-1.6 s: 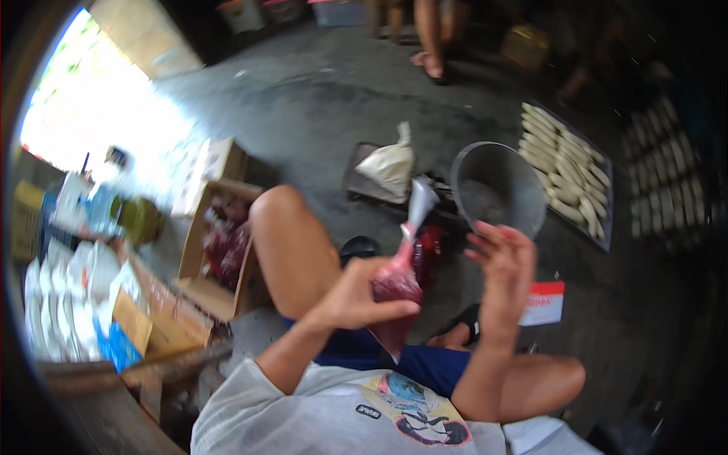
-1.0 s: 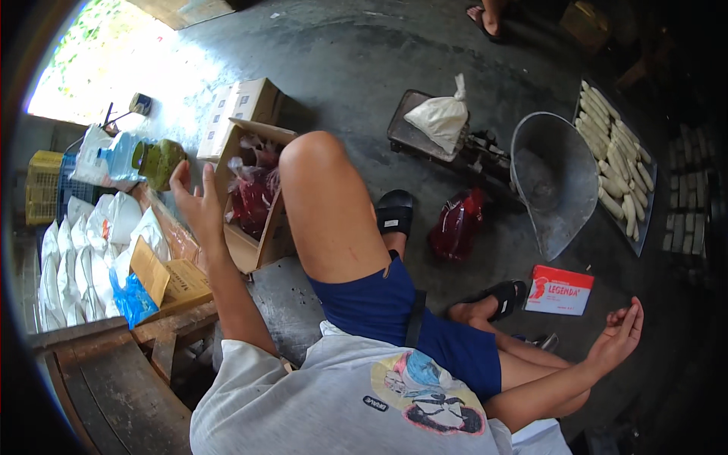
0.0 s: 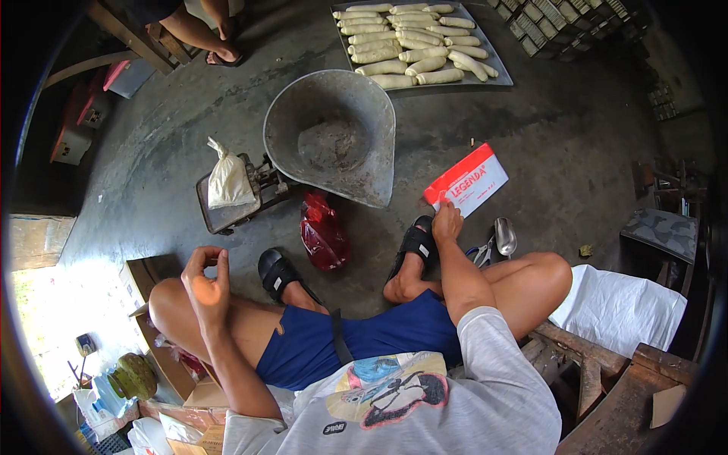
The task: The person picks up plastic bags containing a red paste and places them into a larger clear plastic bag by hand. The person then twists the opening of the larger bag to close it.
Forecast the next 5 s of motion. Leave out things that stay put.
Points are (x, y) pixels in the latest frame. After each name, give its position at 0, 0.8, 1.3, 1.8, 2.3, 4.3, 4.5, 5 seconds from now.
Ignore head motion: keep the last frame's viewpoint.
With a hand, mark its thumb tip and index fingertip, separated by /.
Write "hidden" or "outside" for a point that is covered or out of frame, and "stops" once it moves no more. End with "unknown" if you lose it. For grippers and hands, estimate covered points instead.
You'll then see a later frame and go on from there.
clear plastic bag: hidden (442, 190) (438, 192) (450, 204) (372, 262) (270, 222) (272, 219) (293, 264)
left hand: (223, 252)/(220, 254) (235, 263)/(231, 264) (237, 269)/(233, 268) (281, 272)/(277, 268) (354, 264)/(341, 268) (274, 251)/(255, 251) (262, 248)/(243, 247) (259, 252)/(275, 261)
right hand: (440, 212)/(442, 204) (449, 196)/(449, 190) (459, 188)/(461, 187) (498, 173)/(495, 169) (410, 252)/(413, 226) (338, 244)/(339, 222) (344, 217)/(346, 207) (349, 239)/(322, 242)

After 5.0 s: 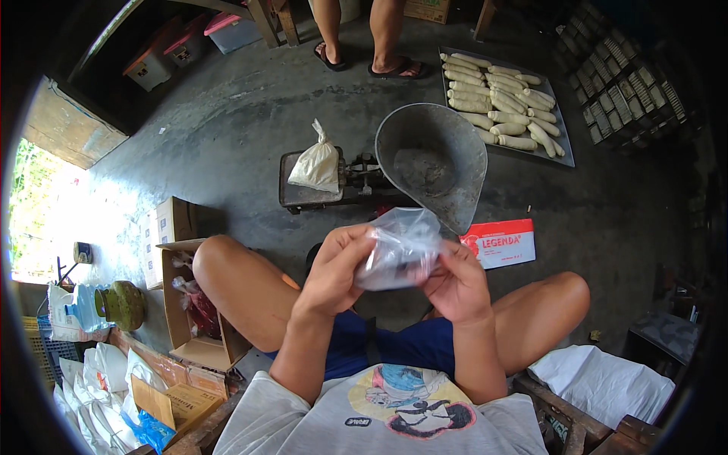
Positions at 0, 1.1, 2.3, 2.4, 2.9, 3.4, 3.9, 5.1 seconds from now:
large bag of red paste: (385, 260) (385, 260) (385, 260) (388, 240) (377, 241) (401, 271) (552, 348) (474, 282)
clear plastic bag: (400, 248) (392, 224) (448, 201) stops
left hand: (364, 229)/(377, 242) (382, 259)/(384, 234) (410, 146)/(406, 150) (370, 182)/(365, 190) (373, 261)/(367, 249) (408, 301)/(375, 239) (519, 422)/(539, 281) (482, 255)/(488, 243)
right hand: (443, 246)/(420, 241) (406, 244)/(430, 220) (416, 251)/(423, 244) (387, 259)/(409, 246) (378, 269)/(388, 253) (397, 333)/(440, 263) (508, 386)/(534, 325) (465, 280)/(468, 259)

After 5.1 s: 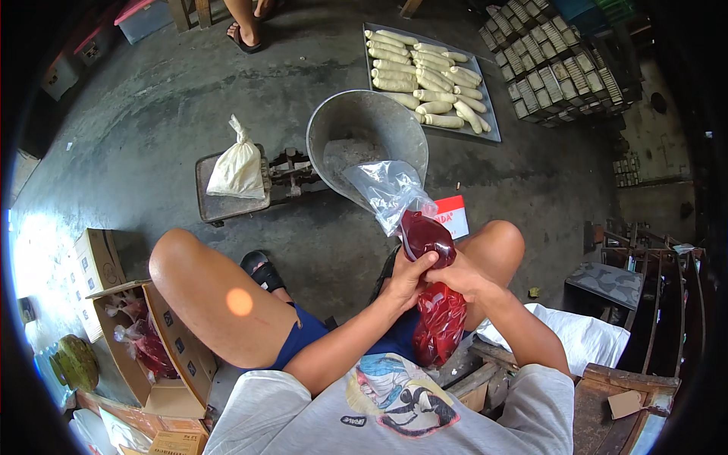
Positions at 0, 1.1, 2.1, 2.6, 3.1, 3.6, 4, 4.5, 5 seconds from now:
large bag of red paste: (436, 284) (434, 282) (428, 278) (433, 277) (432, 278) (433, 276) (439, 272) (434, 269) (442, 262)
left hand: (435, 253)/(435, 236) (438, 230)/(439, 224) (423, 218)/(446, 225) (430, 227)/(440, 226) (432, 226)/(437, 227) (438, 231)/(446, 233) (451, 236)/(453, 232) (439, 229)/(443, 233) (458, 238)/(457, 236)
right hand: (419, 277)/(416, 253) (428, 261)/(418, 251) (429, 251)/(418, 242) (427, 257)/(415, 250) (426, 257)/(412, 251) (428, 261)/(415, 252) (440, 262)/(430, 252) (428, 253)/(420, 249) (437, 263)/(428, 244)

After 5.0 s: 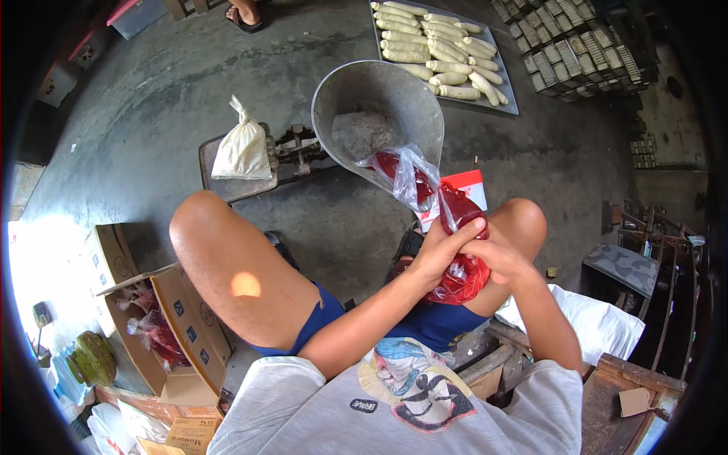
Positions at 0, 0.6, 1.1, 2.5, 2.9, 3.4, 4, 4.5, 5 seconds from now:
large bag of red paste: (461, 245) (537, 311) (514, 297) (447, 276) (435, 269) (438, 267) (447, 259) stops
left hand: (478, 219)/(477, 215) (401, 227)/(388, 179) (425, 232)/(421, 214) (460, 230)/(456, 227) (449, 240)/(449, 223) (449, 263)/(456, 242) (469, 251)/(436, 223) (460, 251)/(433, 222) (450, 255)/(431, 223)
right hand: (455, 244)/(446, 223) (518, 337)/(520, 288) (504, 324)/(508, 266) (436, 247)/(431, 234) (468, 244)/(472, 219) (508, 215)/(454, 199) (482, 256)/(462, 216) (479, 276)/(464, 219) (523, 252)/(463, 218)

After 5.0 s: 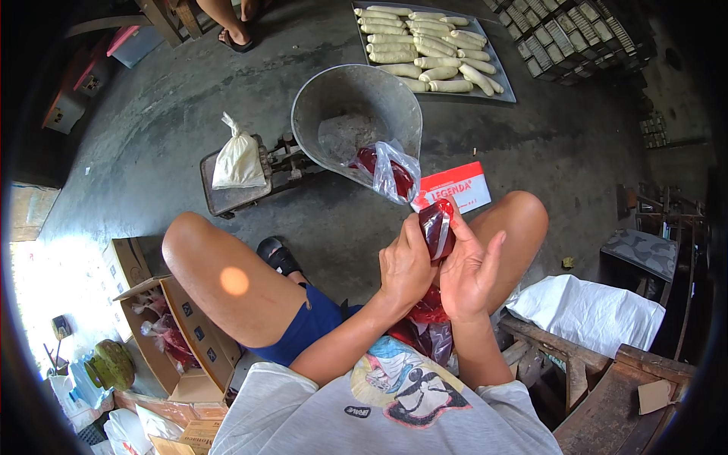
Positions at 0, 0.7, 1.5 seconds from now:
large bag of red paste: (435, 248) (387, 281) (396, 271)
left hand: (439, 246)/(414, 214) (383, 233)/(369, 218) (389, 224)/(393, 204)
right hand: (508, 234)/(443, 204) (437, 218)/(421, 179) (399, 219)/(414, 181)

